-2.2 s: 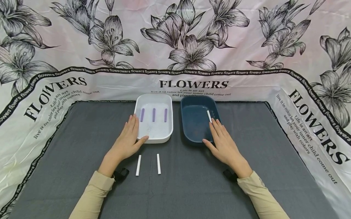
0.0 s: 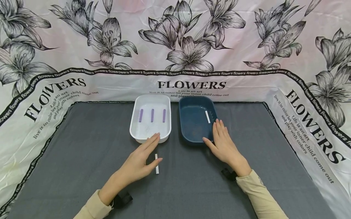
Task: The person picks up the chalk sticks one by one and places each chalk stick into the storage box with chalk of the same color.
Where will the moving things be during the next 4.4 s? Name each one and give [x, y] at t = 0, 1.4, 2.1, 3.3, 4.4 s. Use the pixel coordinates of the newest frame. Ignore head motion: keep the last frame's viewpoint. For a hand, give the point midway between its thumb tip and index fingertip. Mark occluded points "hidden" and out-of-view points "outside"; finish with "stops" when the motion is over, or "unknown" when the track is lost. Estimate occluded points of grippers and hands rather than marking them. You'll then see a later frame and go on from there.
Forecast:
white chalk stick: [157, 164] [157, 164] [160, 162] [174, 149] [187, 128]
left hand: [163, 148] [161, 162] [164, 159] [177, 147] [191, 126]

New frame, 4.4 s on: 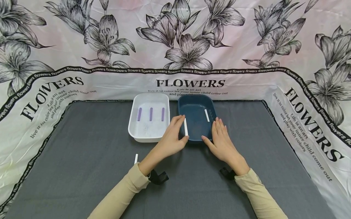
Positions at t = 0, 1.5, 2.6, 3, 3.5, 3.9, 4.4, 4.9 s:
white chalk stick: [186, 127] [195, 107] [197, 109] [197, 114] [197, 114] [197, 115] [196, 116] [195, 117]
left hand: [189, 125] [199, 105] [199, 107] [200, 113] [200, 113] [200, 112] [202, 112] [208, 106]

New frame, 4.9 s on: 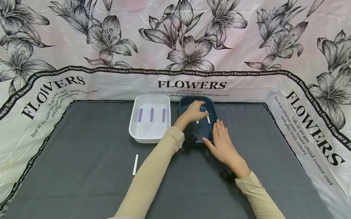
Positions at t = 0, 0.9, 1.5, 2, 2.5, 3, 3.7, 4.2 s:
left hand: [209, 108] [207, 113] [193, 120] [175, 124] [159, 136] [149, 151] [140, 164] [140, 162]

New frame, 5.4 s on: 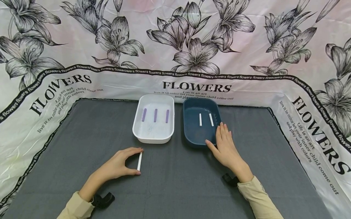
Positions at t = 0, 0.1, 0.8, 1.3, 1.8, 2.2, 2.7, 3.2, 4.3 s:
white chalk stick: [140, 162] [140, 161] [147, 158] [153, 156] [161, 153] [168, 151] [179, 144] [188, 130] [192, 113]
left hand: [146, 160] [147, 160] [152, 157] [158, 155] [166, 152] [174, 149] [184, 143] [193, 129] [197, 113]

